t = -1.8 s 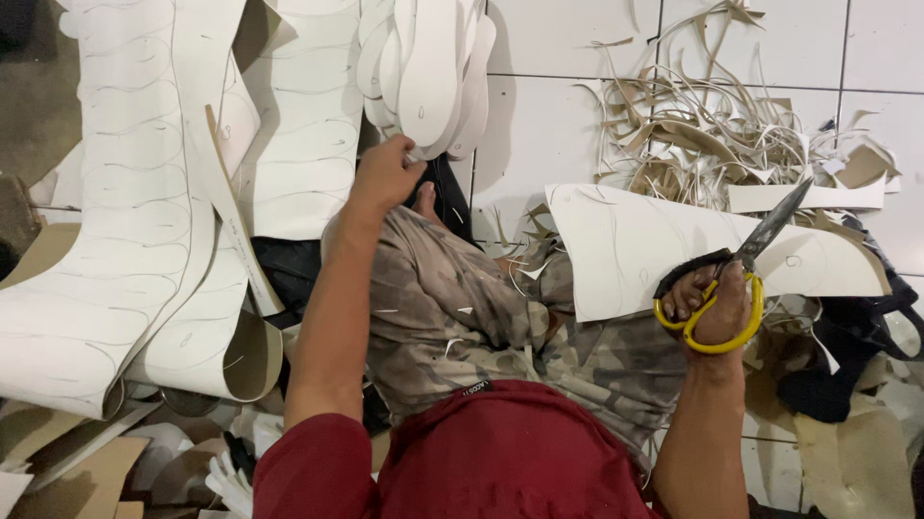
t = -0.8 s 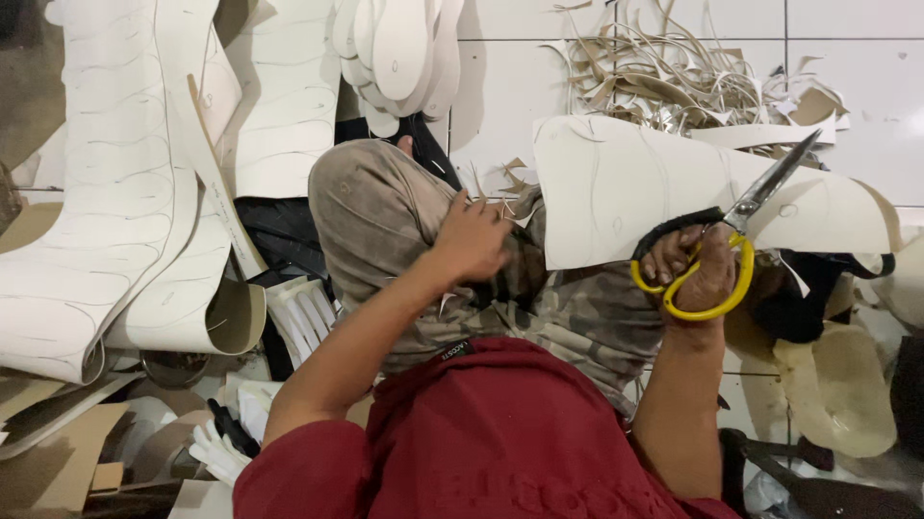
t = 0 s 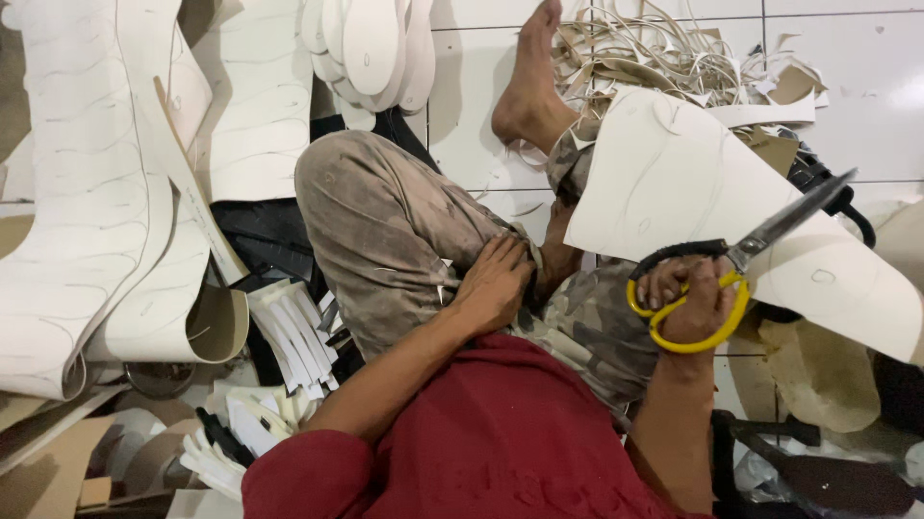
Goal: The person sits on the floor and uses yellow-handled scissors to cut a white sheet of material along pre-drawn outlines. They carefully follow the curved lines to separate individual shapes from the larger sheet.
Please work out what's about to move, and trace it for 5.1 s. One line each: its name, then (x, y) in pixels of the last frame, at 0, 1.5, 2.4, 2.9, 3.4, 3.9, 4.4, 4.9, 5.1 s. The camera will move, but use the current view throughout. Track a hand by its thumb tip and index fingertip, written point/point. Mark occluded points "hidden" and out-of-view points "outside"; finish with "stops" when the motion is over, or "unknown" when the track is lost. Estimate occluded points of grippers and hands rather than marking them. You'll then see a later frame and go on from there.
yellow-handled scissors: (729, 264) (622, 207) (593, 303) (580, 294) (582, 306) (582, 311) (590, 317) stops
white sheet with drawn outlines: (715, 209) (715, 209) (591, 127) (594, 137) (594, 149) stops
left hand: (523, 284)/(529, 267) (504, 186)/(494, 188) (554, 168)/(562, 111) (557, 198)/(561, 136) (544, 184)/(546, 126) (543, 202)/(546, 145) (552, 217)/(556, 161) (529, 167)/(523, 115) (534, 179)/(526, 120)
right hand: (705, 260)/(677, 273) (587, 212)/(578, 239) (587, 313)/(579, 338) (580, 299)/(554, 314) (574, 316)/(572, 336) (573, 308)/(568, 327) (570, 290)/(553, 282) (567, 299)/(558, 318) (578, 306)/(552, 301)

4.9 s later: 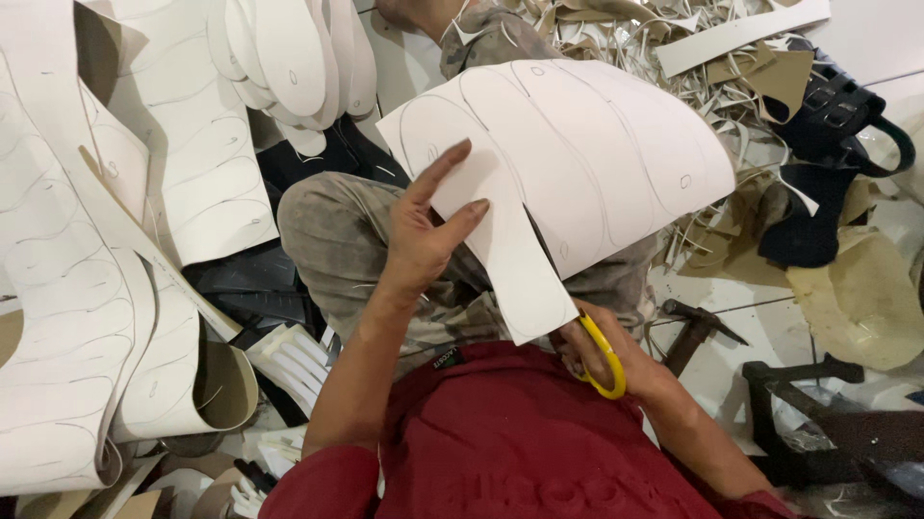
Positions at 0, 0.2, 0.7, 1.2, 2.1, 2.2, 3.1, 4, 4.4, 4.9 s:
yellow-handled scissors: (596, 343) (599, 340) (581, 293) (562, 262) (550, 247) (547, 248) (498, 243) (516, 265) stops
white sheet with drawn outlines: (559, 170) (560, 172) (563, 166) (553, 164) (529, 157) (528, 157) (517, 159) stops
white insole piece with drawn outline: hidden hidden hidden hidden hidden hidden (407, 259) (428, 263) stops
left hand: (487, 206)/(466, 147) (495, 219)/(471, 154) (481, 207)/(455, 150) (477, 225)/(443, 152) (471, 248)/(445, 169) (469, 248)/(444, 169) (385, 243)/(371, 196) (434, 245)/(414, 192) stops
right hand: (562, 330)/(556, 351) (575, 334)/(548, 325) (582, 321)/(557, 311) (558, 268)/(521, 269) (545, 262)/(533, 270) (540, 258)/(534, 267) (495, 244)/(499, 284) (499, 287)/(482, 263) (506, 277)/(494, 270) (505, 285)/(493, 271)

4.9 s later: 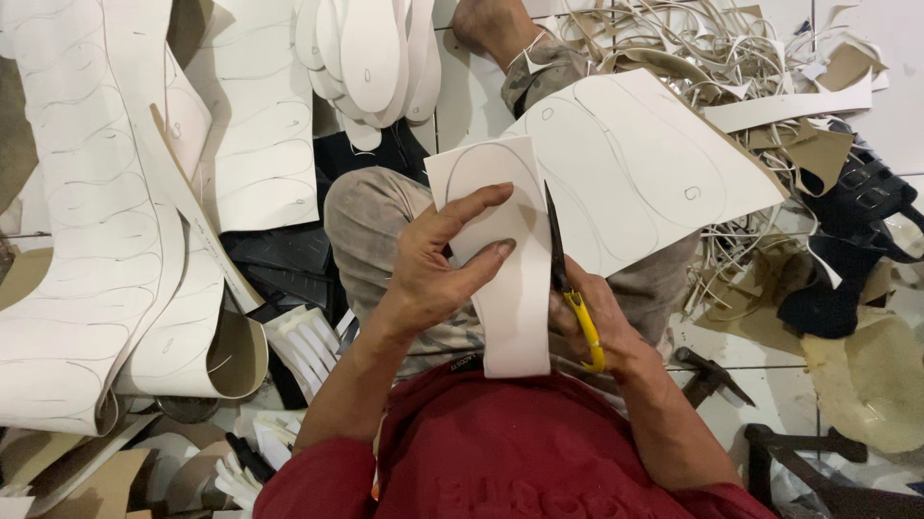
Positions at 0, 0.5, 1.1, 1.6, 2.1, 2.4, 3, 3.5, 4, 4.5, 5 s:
yellow-handled scissors: (564, 283) (568, 283) (570, 272) (569, 273) (575, 270) (578, 273) (594, 275) (664, 223) (563, 269) (565, 266) (573, 271)
white insole piece with drawn outline: (501, 255) (498, 253) (509, 256) (503, 262) (493, 267) (482, 268) (458, 274) (482, 216) (434, 194) (436, 210) (432, 201)
left hand: (509, 246)/(504, 192) (508, 246)/(504, 192) (521, 256)/(521, 207) (515, 263)/(524, 216) (511, 271)/(530, 226) (502, 273)/(527, 229) (476, 284)/(513, 241) (477, 244)/(508, 203) (533, 224)/(520, 181) (544, 230)/(524, 196) (549, 230)/(529, 193)
right hand: (549, 296)/(537, 282) (557, 297)/(553, 301) (558, 280)/(539, 277) (560, 289)/(547, 284) (569, 283)/(565, 294) (575, 290)/(576, 300) (592, 289)/(594, 304) (610, 218)/(600, 242) (559, 271)/(565, 257) (558, 288)/(552, 238) (565, 282)/(543, 287)

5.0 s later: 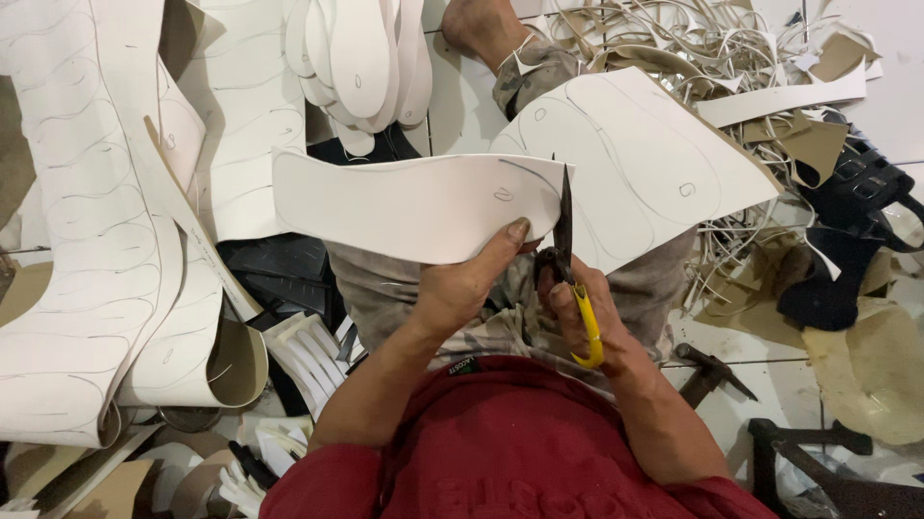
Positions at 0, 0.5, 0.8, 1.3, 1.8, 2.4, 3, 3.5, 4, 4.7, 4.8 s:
yellow-handled scissors: (567, 270) (570, 275) (564, 270) (568, 268) (570, 273) (562, 276) (568, 274) (558, 282) (561, 278) (574, 291) (576, 293)
white insole piece with drawn outline: (422, 203) (412, 181) (433, 149) (429, 138) (428, 128) (428, 129) (450, 140) (445, 150) (467, 163) (496, 202) (496, 204)
left hand: (540, 230)/(520, 192) (499, 241)/(492, 191) (485, 203)/(383, 142) (498, 216)/(461, 156) (491, 218)/(463, 158) (477, 210)/(450, 146) (493, 230)/(480, 162) (476, 215)/(457, 146) (493, 234)/(482, 167) (496, 220)/(489, 153) (497, 219)/(487, 152)
right hand: (560, 280)/(538, 286) (564, 288)/(560, 305) (557, 285)/(554, 304) (559, 283)/(543, 283) (562, 284)/(552, 299) (553, 296)/(554, 301) (563, 286)/(558, 298) (551, 300)/(553, 306) (550, 292)/(547, 295) (547, 293)/(523, 270) (551, 294)/(532, 287)

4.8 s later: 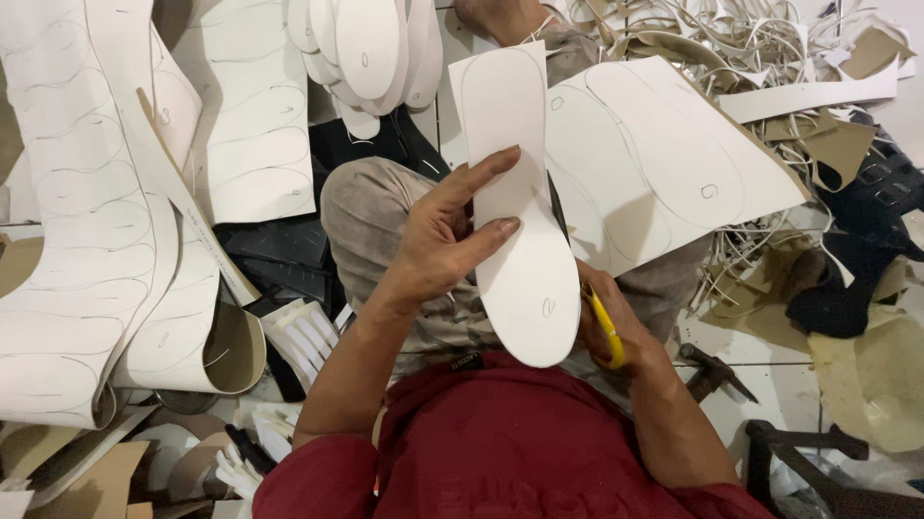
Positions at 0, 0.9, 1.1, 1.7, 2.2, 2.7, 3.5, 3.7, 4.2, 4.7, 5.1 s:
yellow-handled scissors: (591, 298) (563, 214) (563, 209) (557, 238) (568, 225) (580, 255) (587, 260) (587, 260) (592, 267) (599, 273) (605, 278)
white insole piece with drawn outline: (515, 205) (535, 243) (538, 247) (527, 249) (545, 265) (550, 272) (535, 277) (527, 277) (505, 283) (486, 281) (472, 281)
left hand: (516, 221)/(509, 149) (524, 226)/(513, 158) (528, 231)/(520, 164) (520, 214)/(510, 156) (535, 226)/(523, 166) (549, 236)/(540, 173) (552, 248)/(560, 196) (542, 250)/(553, 196) (533, 254)/(553, 203) (517, 256)/(547, 211) (509, 259)/(540, 217)
right hand: (565, 299)/(544, 289) (601, 332)/(571, 305) (596, 337)/(564, 302) (578, 344)/(547, 280) (557, 312)/(546, 270) (555, 290)/(546, 285) (577, 264)/(547, 249) (579, 275)/(563, 285) (588, 286)/(583, 296) (594, 291)/(602, 298) (601, 298)/(620, 306)

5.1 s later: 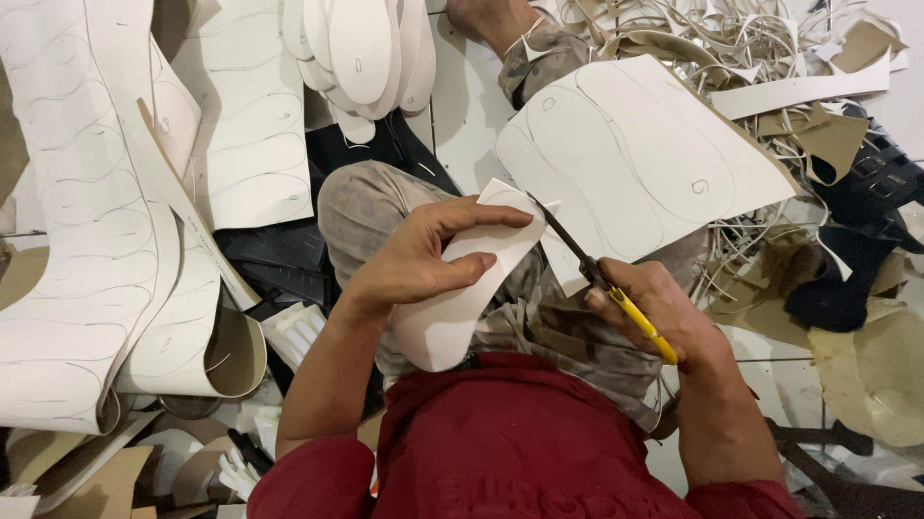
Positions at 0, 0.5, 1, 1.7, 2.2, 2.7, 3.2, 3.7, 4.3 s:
yellow-handled scissors: (595, 274) (599, 249) (578, 250) (583, 251) (585, 260) (584, 266) (566, 261) (572, 257) (577, 263)
white insole piece with drawn outline: (459, 278) (450, 71) (478, 154) (493, 163) (467, 141) (468, 129) (472, 121) (476, 124) (480, 116)
left hand: (495, 255)/(524, 213) (391, 163)/(343, 132) (545, 197)/(527, 153) (570, 209)/(557, 157) (548, 214)/(534, 151) (536, 214)/(528, 145) (538, 191)/(499, 131) (548, 202)/(511, 137) (543, 208)/(515, 137)
right hand: (592, 293)/(610, 301) (587, 264)/(574, 280) (547, 275)/(536, 278) (573, 267)/(548, 271) (578, 273)/(563, 288) (579, 283)/(574, 292) (560, 278)/(543, 292) (568, 275)/(549, 281) (570, 279)/(562, 296)

